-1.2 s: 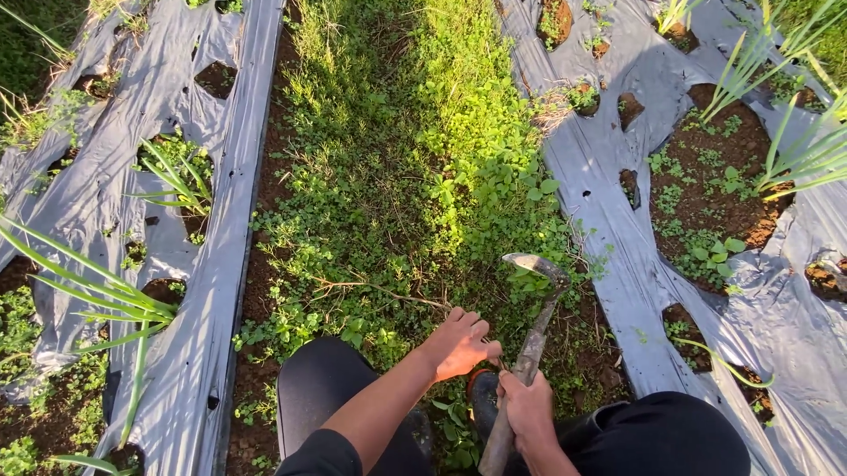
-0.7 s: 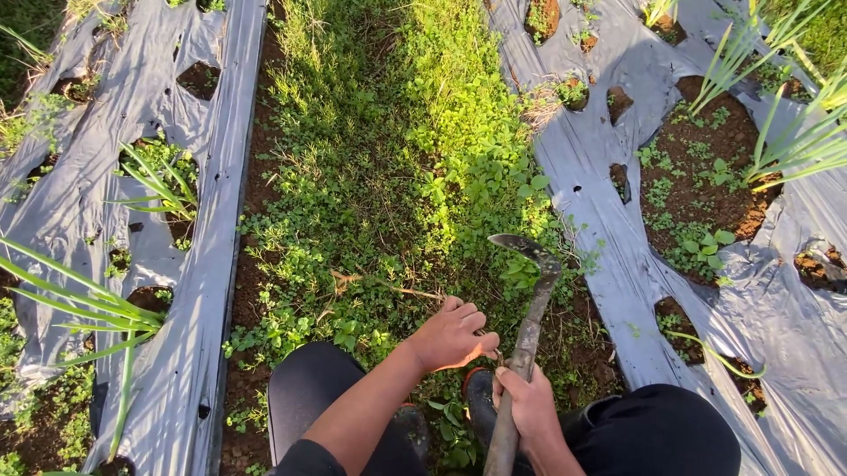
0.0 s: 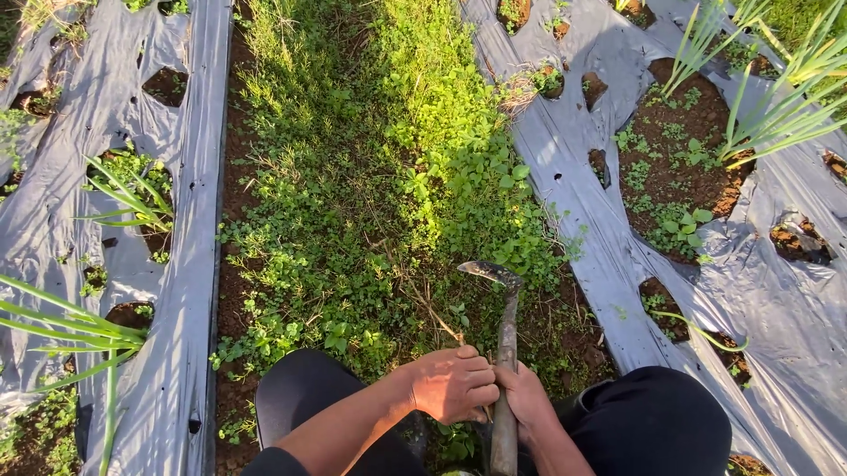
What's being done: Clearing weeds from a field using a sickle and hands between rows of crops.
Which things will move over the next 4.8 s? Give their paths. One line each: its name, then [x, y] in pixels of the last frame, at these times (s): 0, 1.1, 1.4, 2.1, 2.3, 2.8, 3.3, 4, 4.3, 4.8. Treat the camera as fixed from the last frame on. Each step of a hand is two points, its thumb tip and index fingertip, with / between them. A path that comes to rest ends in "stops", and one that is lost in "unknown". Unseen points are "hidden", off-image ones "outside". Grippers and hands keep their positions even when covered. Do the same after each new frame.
sickle with wooden handle: [507, 350] [498, 351] [490, 348] [500, 344] [507, 344] [504, 345] [501, 348] [502, 352] [505, 353] [509, 348]
thin dry branched twig: [450, 331] [461, 338] [460, 339] [471, 339] [471, 325] [471, 335] [471, 347] [469, 348] [459, 333] [435, 312]
left hand: [490, 420]/[481, 393] [486, 430]/[483, 405] [480, 440]/[483, 411] [488, 419]/[486, 404] [469, 387]/[488, 369] [455, 334]/[474, 317] [461, 342]/[473, 335] [464, 345]/[477, 344] stops
right hand: [489, 371]/[496, 375] [494, 367]/[476, 358] [487, 370]/[468, 356] [482, 371]/[474, 353] [488, 364]/[491, 359] [478, 373]/[483, 366] [475, 379]/[484, 367] [479, 373]/[486, 370] stops

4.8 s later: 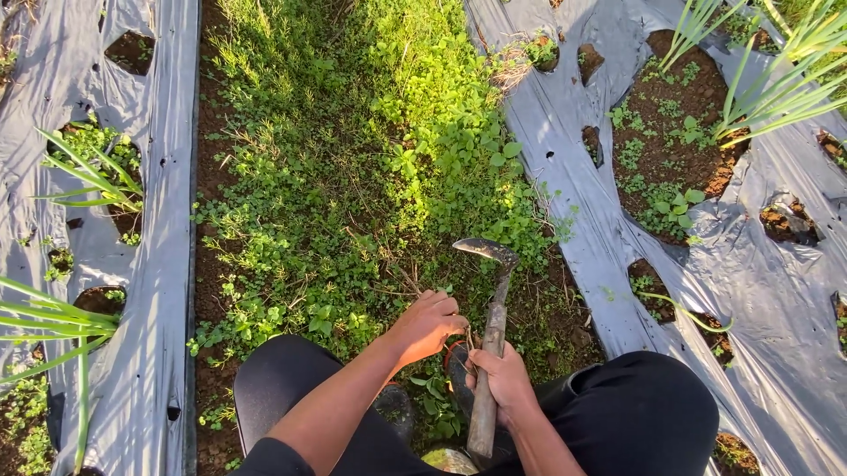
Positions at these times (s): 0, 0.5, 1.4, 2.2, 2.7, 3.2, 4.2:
sickle with wooden handle: [495, 331] [501, 332] [494, 331] [501, 327] [500, 326] [501, 324] [509, 320]
thin dry branched twig: [421, 294] [418, 295] [416, 281] [418, 293] [421, 293] [420, 297] [411, 320]
left hand: [451, 328]/[464, 328] [445, 326]/[464, 336] [460, 327]/[455, 335] [456, 329]/[468, 332] [457, 336]/[461, 338] [463, 329]/[461, 337] [471, 328]/[469, 330]

